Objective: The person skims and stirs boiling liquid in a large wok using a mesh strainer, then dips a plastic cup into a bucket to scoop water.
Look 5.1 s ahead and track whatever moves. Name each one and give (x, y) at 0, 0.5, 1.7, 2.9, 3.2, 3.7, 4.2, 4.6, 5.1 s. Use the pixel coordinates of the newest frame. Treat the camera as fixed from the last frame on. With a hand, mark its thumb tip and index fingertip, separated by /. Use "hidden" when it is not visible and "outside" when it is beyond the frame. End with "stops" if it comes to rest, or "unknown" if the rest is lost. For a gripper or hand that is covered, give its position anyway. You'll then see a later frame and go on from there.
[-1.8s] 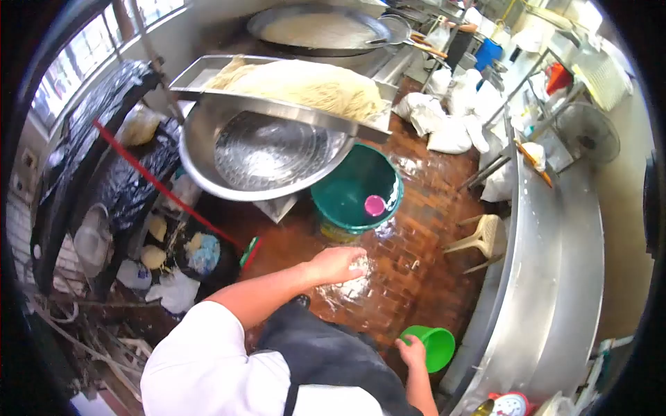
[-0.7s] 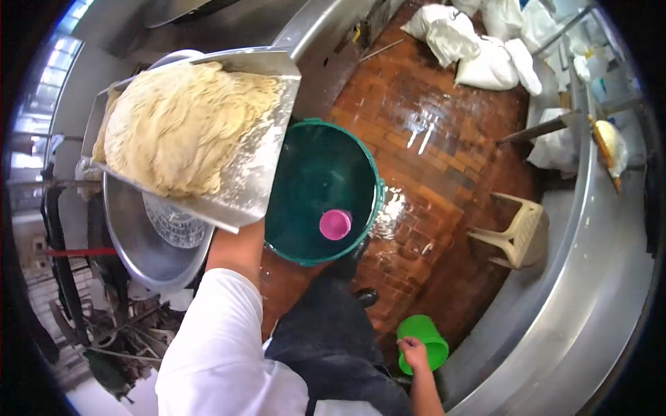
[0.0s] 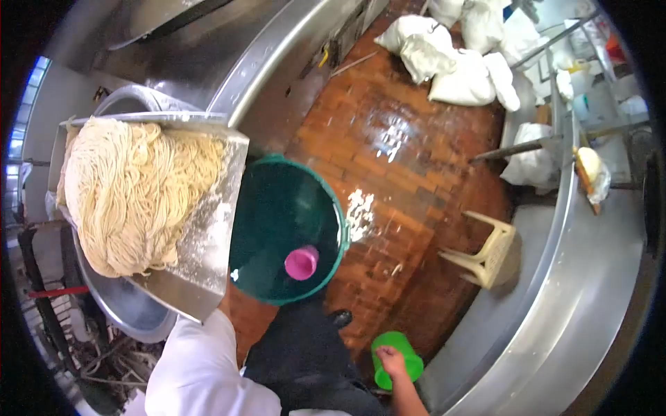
pink plastic cup: (302, 262) (302, 262) (302, 262) (302, 262) (310, 246) (307, 236) (302, 229) (318, 198) (384, 76)
left hand: (222, 190)/(221, 190) (229, 193)/(229, 196) (391, 267)/(402, 262) (415, 280)/(419, 252) (308, 285)/(302, 264) (369, 268)/(353, 253) (327, 254)/(319, 247) (366, 156)/(358, 160) (451, 53)/(419, 24)
right hand: (375, 351)/(379, 349) (377, 341)/(381, 339) (399, 257)/(386, 252) (455, 231)/(450, 242) (460, 293)/(456, 299) (467, 270)/(465, 275) (470, 266)/(471, 258) (504, 166)/(502, 166) (476, 58)/(466, 26)

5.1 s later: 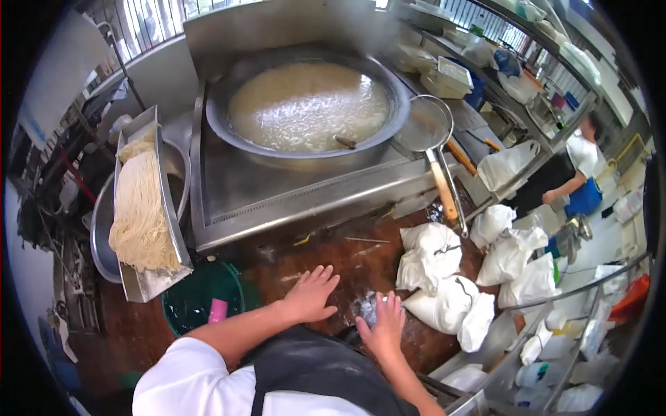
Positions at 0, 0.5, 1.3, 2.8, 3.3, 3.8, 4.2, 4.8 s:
left hand: (335, 310)/(337, 276) (349, 303)/(343, 266) (336, 308)/(338, 274) (337, 310)/(341, 278) (336, 312)/(337, 279) (355, 316)/(361, 276) (354, 317)/(354, 276) (346, 325)/(351, 295)
right hand: (360, 321)/(383, 294) (374, 282)/(395, 251) (352, 291)/(377, 256) (347, 296)/(365, 261) (342, 297)/(358, 261) (358, 302)/(382, 270) unknown

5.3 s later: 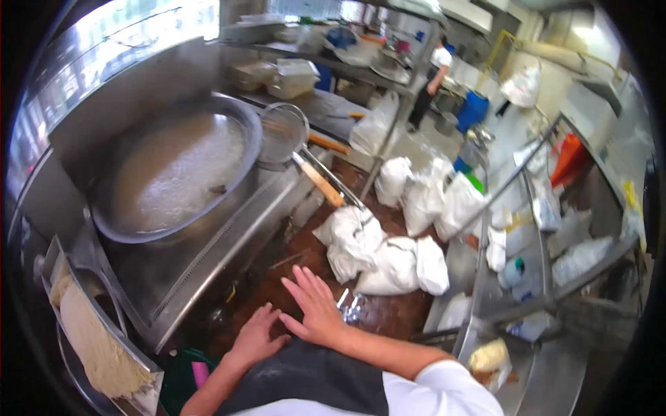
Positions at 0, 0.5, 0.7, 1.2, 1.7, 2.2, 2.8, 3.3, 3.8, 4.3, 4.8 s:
left hand: (288, 340)/(278, 312) (285, 332)/(274, 304) (288, 332)/(277, 304) (291, 340)/(278, 313) (296, 341)/(284, 314) (301, 339)/(289, 312) (294, 344)/(281, 320) (287, 337)/(278, 309) (298, 346)/(288, 322) (296, 349)/(284, 324) (289, 350)/(278, 325)

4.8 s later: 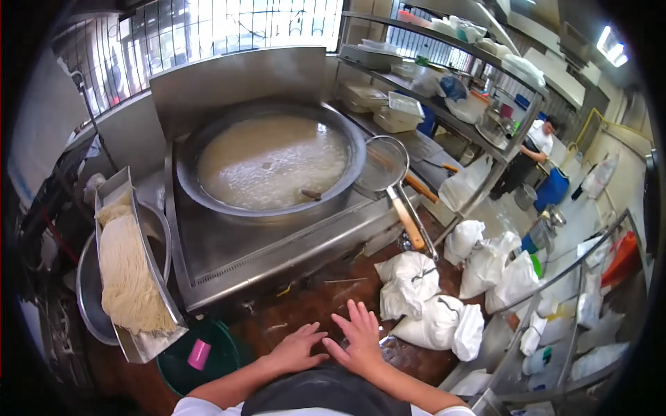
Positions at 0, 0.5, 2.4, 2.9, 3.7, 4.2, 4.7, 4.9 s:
left hand: (327, 358)/(326, 333) (356, 193)/(304, 129) unknown
right hand: (326, 342)/(336, 316) (372, 343)/(384, 313) unknown

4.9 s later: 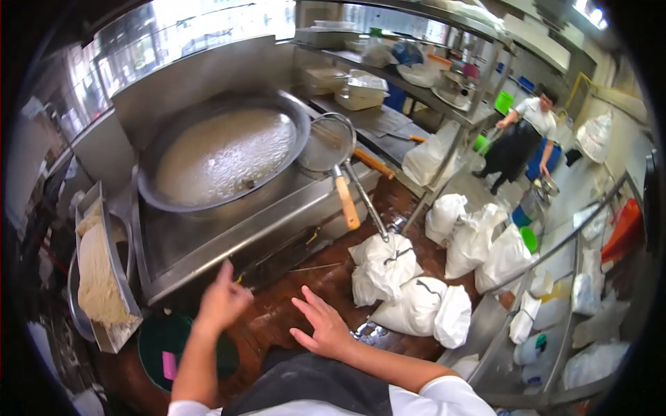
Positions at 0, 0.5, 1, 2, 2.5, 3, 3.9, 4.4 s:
left hand: (248, 300)/(230, 268) (198, 228)/(155, 189) (281, 329)/(272, 289) (420, 367)/(431, 367) (412, 374)/(428, 376) (382, 390)/(400, 358) (200, 245)/(181, 187) (269, 349)/(265, 325)
right hand: (295, 331)/(297, 299) (309, 332)/(314, 300) (303, 334)/(308, 302) (289, 214)/(297, 173) unknown

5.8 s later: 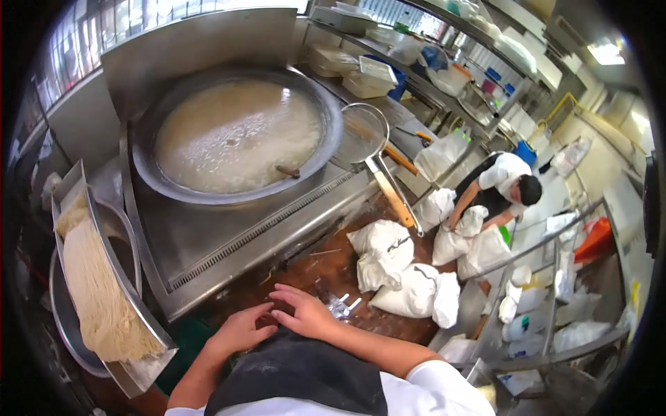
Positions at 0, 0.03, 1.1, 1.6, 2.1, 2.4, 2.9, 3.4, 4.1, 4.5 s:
left hand: (274, 330)/(271, 305) (275, 331)/(272, 305) (282, 344)/(284, 323) (271, 339)/(270, 326) (287, 339)/(285, 325) (288, 340)/(287, 324) (292, 342)/(291, 324) (298, 342)/(295, 328) (311, 335)/(307, 323) (296, 332)/(293, 323)
right hand: (277, 315)/(274, 294) (277, 314)/(274, 294) (282, 322)/(280, 308) (263, 321)/(259, 307) (283, 322)/(279, 308) (284, 322)/(281, 307) (288, 325)/(285, 312) (292, 325)/(291, 312) (308, 318)/(306, 304) (291, 317)/(288, 305)

